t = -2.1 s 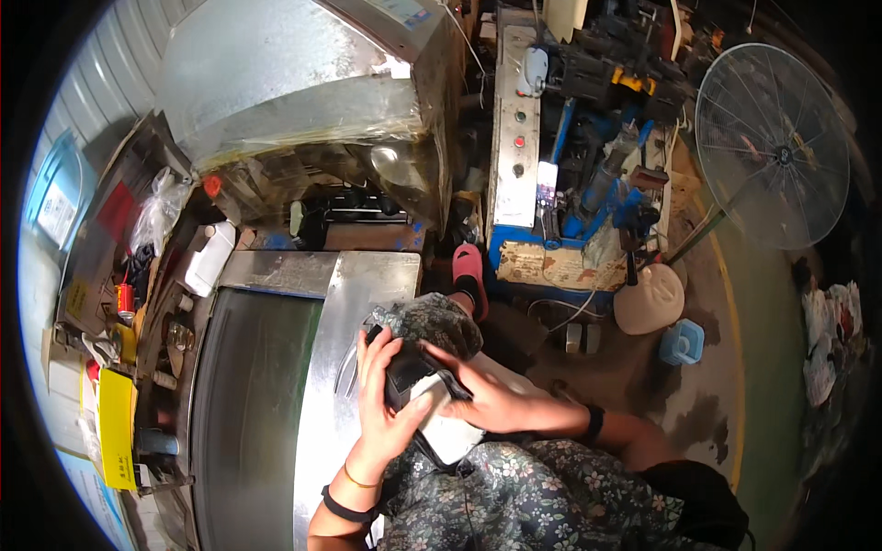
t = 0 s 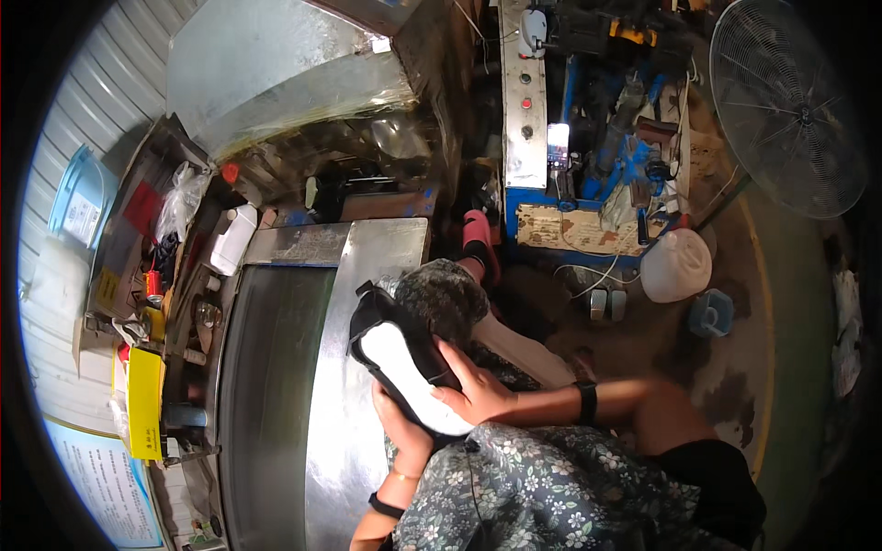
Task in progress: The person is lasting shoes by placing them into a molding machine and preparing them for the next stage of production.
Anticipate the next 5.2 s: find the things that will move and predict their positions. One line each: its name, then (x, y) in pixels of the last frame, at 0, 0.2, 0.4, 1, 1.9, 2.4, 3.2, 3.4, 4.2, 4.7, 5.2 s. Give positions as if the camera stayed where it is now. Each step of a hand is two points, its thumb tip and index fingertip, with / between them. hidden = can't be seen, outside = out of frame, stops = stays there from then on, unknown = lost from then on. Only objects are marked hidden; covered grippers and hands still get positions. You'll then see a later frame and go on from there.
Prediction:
black shoe on a last with white insole: (407, 365) (414, 367) (417, 362) (430, 371) (423, 367) (431, 367) (512, 367) (429, 247) (342, 196) stops
left hand: (384, 395)/(379, 370) (421, 416)/(386, 387) (415, 394)/(381, 362) (409, 342)/(385, 306) (411, 361)/(381, 305) (442, 359)/(386, 293) (395, 309)/(376, 291) (401, 314)/(385, 297) (400, 314)/(384, 296) (392, 312)/(379, 295) (385, 318)/(372, 299)
right hand: (435, 392)/(442, 337) (438, 389)/(444, 337) (441, 386)/(452, 334) (418, 318)/(393, 296) (418, 348)/(386, 300) (437, 342)/(404, 287) (592, 319)/(562, 319) (497, 204)/(476, 206) (497, 447)/(337, 381) outside (755, 465)/(790, 467)

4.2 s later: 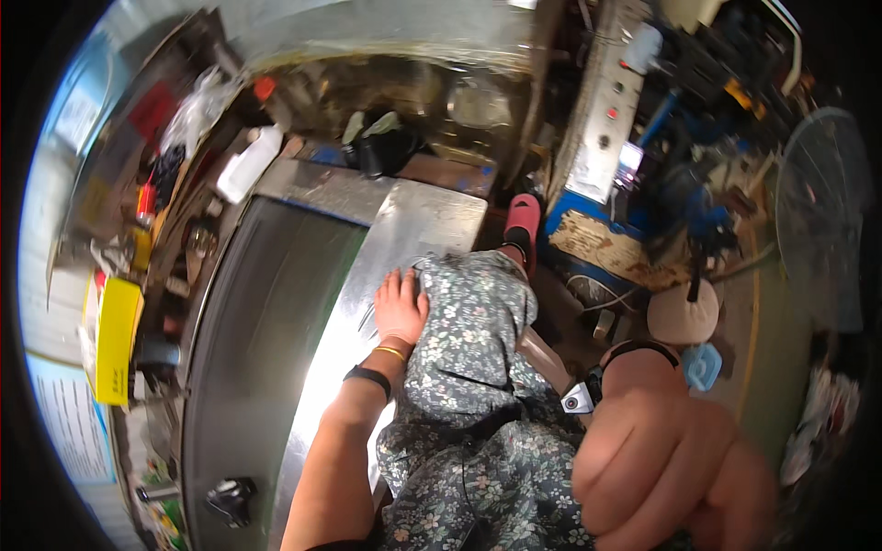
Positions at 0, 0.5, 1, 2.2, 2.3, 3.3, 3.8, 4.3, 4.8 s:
left hand: (422, 296)/(409, 271) (413, 290)/(403, 268) (404, 296)/(394, 271) stops

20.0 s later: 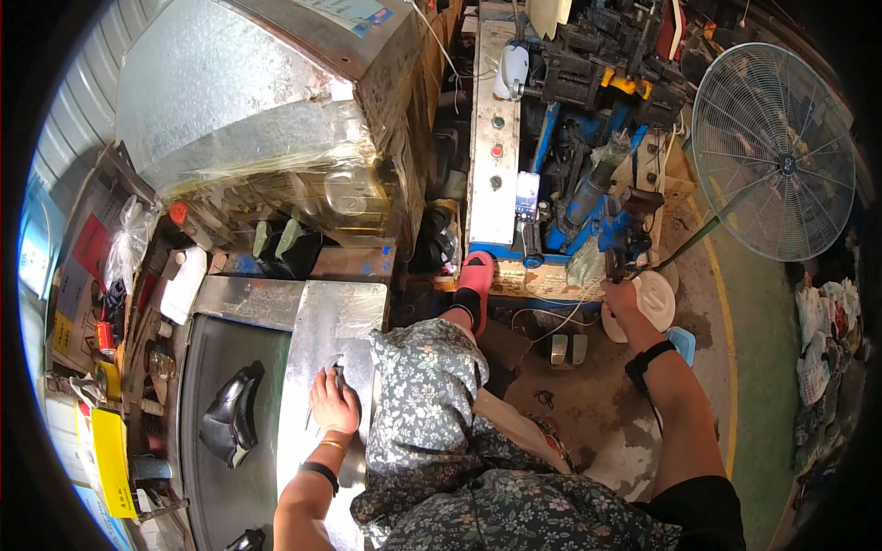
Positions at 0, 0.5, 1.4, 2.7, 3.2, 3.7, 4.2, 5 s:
black shoe on a last with white insole: (229, 417) (229, 417) (219, 416) (375, 454) (391, 465) (411, 440) (420, 432) (395, 452)
right hand: (602, 282)/(606, 294) (602, 283)/(606, 296) (616, 300)/(600, 308) (397, 488)/(368, 449) (400, 468)/(378, 433) (445, 394)/(433, 397) (418, 402)/(422, 380) (409, 465)/(421, 411)

